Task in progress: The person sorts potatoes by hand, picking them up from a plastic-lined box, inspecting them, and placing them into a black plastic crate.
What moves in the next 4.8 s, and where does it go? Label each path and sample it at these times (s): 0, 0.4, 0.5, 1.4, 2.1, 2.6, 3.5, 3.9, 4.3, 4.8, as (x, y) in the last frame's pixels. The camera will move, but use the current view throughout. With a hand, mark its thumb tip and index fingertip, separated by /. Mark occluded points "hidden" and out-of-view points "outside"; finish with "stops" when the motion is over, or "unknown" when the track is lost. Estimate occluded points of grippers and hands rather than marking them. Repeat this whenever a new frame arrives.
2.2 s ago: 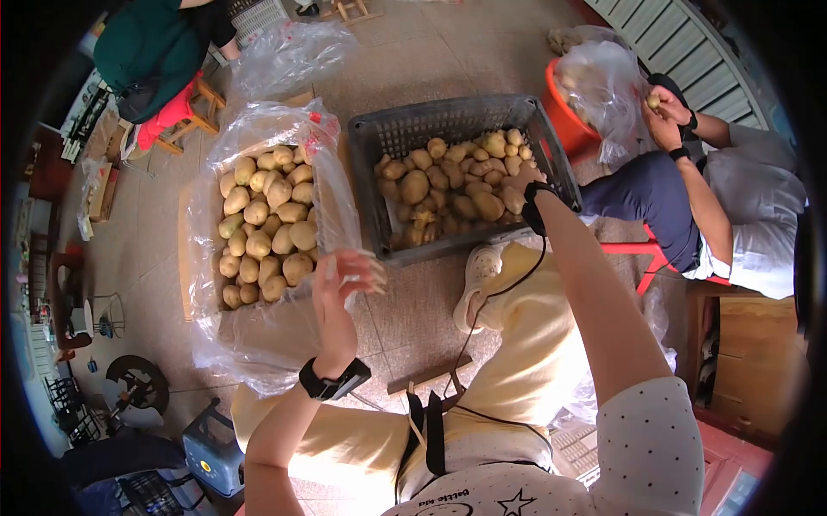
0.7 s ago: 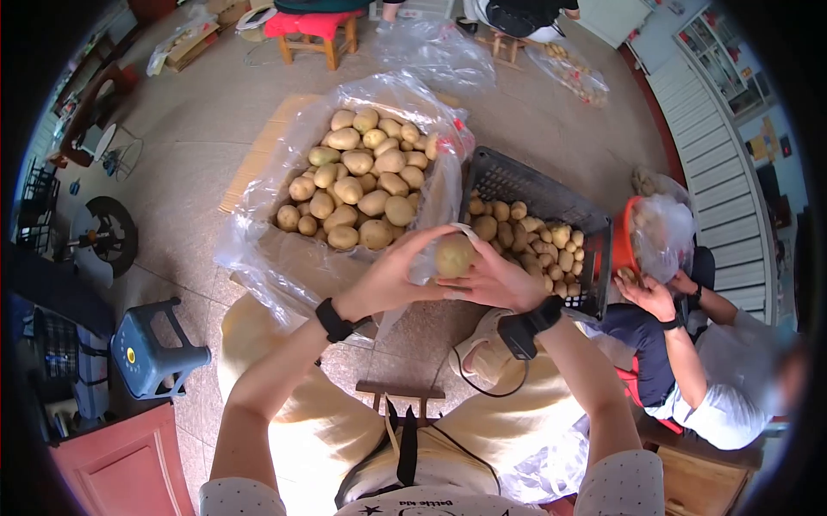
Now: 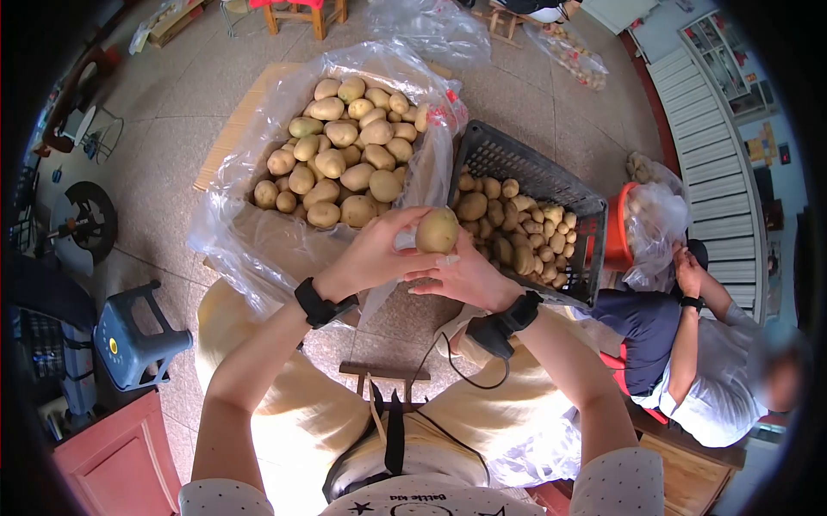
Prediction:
oblong yellow potato: (437, 231) (420, 237) (421, 238) (367, 147) (354, 141) stops
small round potato: hidden hidden hidden hidden hidden hidden hidden (549, 224) (460, 209) (402, 190)
left hand: (436, 264)/(436, 213) (416, 256)/(420, 203) (421, 259)/(426, 204) (386, 157)/(350, 129) (359, 145)/(351, 112) (456, 319)/(474, 298) (478, 310)/(487, 285) (471, 294)/(485, 264) (446, 257)/(433, 194) (412, 206)/(403, 178)
right hand: (446, 222)/(404, 241) (440, 222)/(418, 229) (440, 219)/(419, 229) (459, 214)/(414, 251) (472, 206)/(432, 239) (577, 183)/(558, 183) (538, 249)/(557, 241) (547, 222)/(558, 230) (484, 199)/(458, 211) (444, 198)/(411, 217)

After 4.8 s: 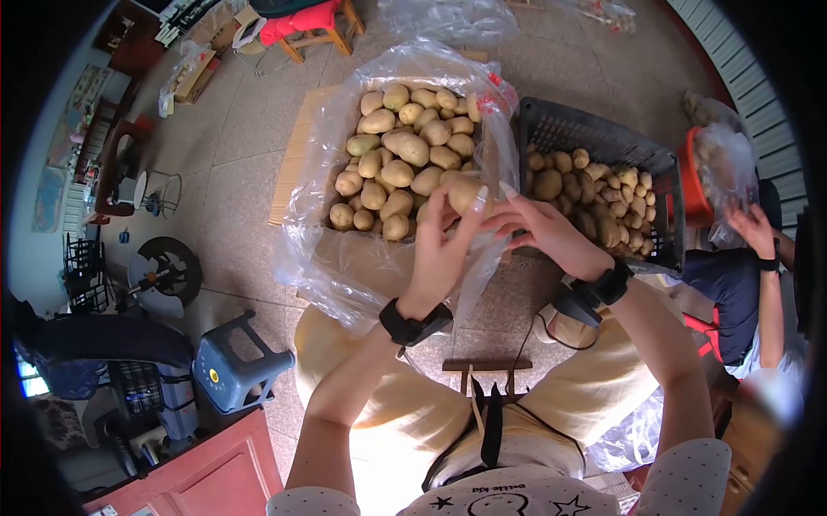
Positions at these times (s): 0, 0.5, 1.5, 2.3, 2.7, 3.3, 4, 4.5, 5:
small round potato: (467, 195) (493, 222) (346, 215) hidden hidden (372, 223) stops
oval tan potato: hidden hidden hidden hidden hidden hidden (644, 215) (520, 219) (497, 217)
left hand: (481, 209)/(466, 181) (497, 241)/(489, 195) (372, 231)/(357, 211) (373, 231)/(369, 209) (368, 216)/(362, 199) (475, 212)/(486, 191) (485, 221)/(495, 199) (514, 257)/(502, 186) (505, 239)/(490, 204)
right hand: (511, 193)/(484, 217) (505, 222)/(495, 216) (528, 204)/(506, 213) (526, 210)/(506, 219) (631, 174)/(622, 178) (636, 238)/(641, 227) (636, 216)/(649, 215) (528, 205)/(507, 221) (520, 193)/(489, 220)

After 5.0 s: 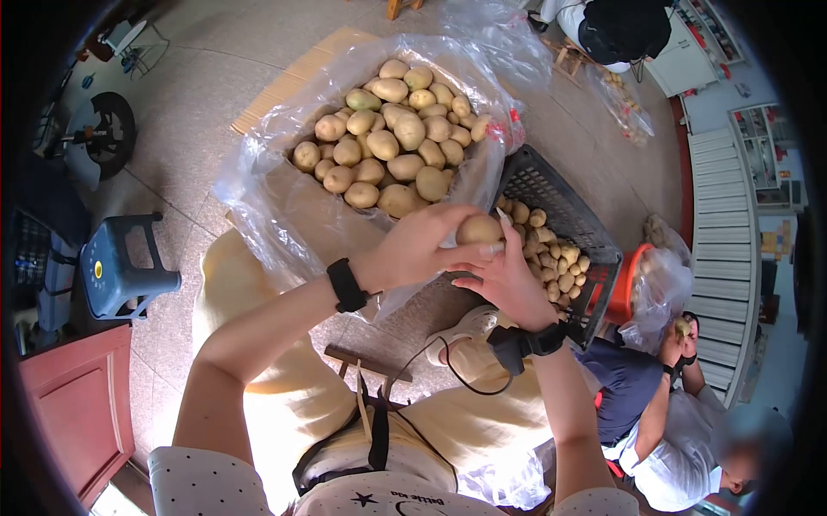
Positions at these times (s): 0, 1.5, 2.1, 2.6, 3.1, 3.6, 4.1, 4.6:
oval tan potato: (479, 232) (484, 227) (386, 120) (327, 133) stops
left hand: (484, 255)/(481, 217) (478, 235)/(468, 193) (396, 137)/(367, 111) (328, 154)/(334, 123) (322, 148)/(331, 118) (328, 148)/(323, 125) (413, 142)/(415, 143) (452, 192)/(450, 199)
right hand: (510, 222)/(465, 231) (511, 218)/(475, 222) (517, 216)/(467, 228) (537, 210)/(490, 217) (536, 209)/(489, 218) (536, 210)/(490, 220) (596, 215)/(572, 209) (565, 274)/(575, 267)

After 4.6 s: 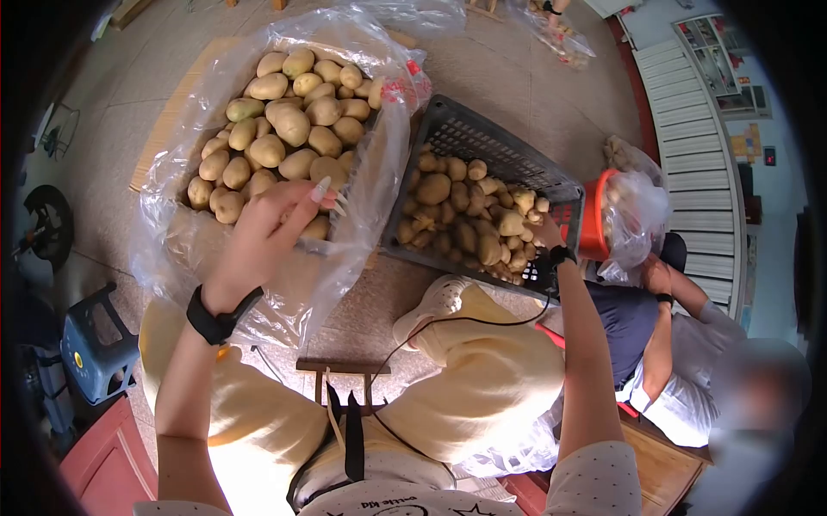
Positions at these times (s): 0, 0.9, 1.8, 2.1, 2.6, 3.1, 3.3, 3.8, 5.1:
large yellow potato with dark spots: hidden (517, 208) (376, 237) (353, 225) (358, 233) (368, 230) (381, 222) (377, 231) (375, 208)
left hand: (314, 195)/(324, 199) (332, 201)/(336, 187) (369, 292)/(367, 196) (347, 228)/(346, 207) (340, 215)/(348, 218) (333, 214)/(341, 221) (341, 234)/(322, 201) (369, 278)/(353, 189) (323, 194)/(341, 193)
right hand: (521, 224)/(532, 213) (505, 215)/(527, 192) (403, 207)/(366, 235) (406, 209)/(354, 269) (373, 275)/(379, 194) (362, 266)/(373, 208) (402, 208)/(387, 218) (408, 196)/(358, 233) (362, 261)/(389, 178)

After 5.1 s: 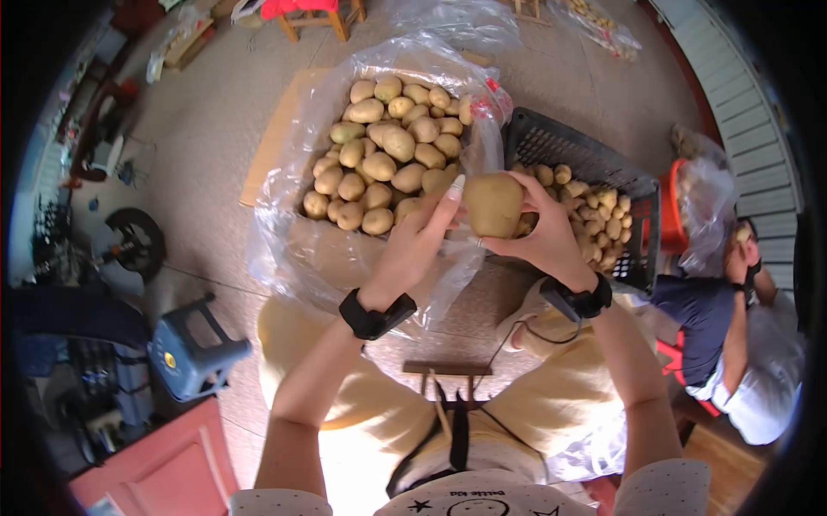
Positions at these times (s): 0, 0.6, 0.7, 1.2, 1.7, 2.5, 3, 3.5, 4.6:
large yellow potato with dark spots: (492, 205) (456, 182) (443, 149) (398, 106) stops
large long potato: hidden hidden hidden hidden hidden hidden (578, 242) (567, 236) (470, 214)
left hand: (454, 193)/(461, 196) (476, 191)/(453, 168) (461, 150)/(426, 134) (406, 120)/(387, 94) (480, 201)/(484, 190) (507, 298)/(507, 285) (506, 297)/(507, 284) (507, 296)/(505, 285) (451, 187)/(469, 212)
right hand: (488, 247)/(502, 179) (491, 239)/(516, 167) (497, 237)/(523, 164) (516, 213)/(540, 162) (522, 225)/(531, 181) (586, 249)/(602, 226) (575, 253)/(575, 226) (576, 242)/(586, 227) (485, 250)/(495, 186)

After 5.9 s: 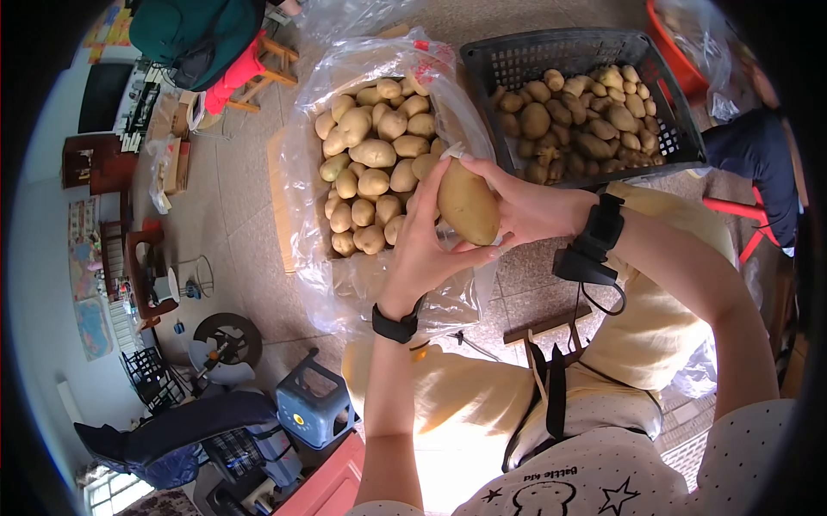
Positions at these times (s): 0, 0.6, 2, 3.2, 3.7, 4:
large long potato: (468, 203) (428, 185) (464, 171) (468, 206) (443, 199) (440, 202)
left hand: (491, 253)/(448, 159) (446, 199)/(410, 158) (404, 188)/(474, 198) (470, 242)/(446, 170) (429, 206)/(429, 187) (429, 202)/(427, 194)
right hand: (470, 157)/(444, 203) (461, 170)/(449, 164) (459, 186)/(450, 155) (478, 153)/(443, 195) (463, 167)/(460, 193) (464, 225)/(462, 179)

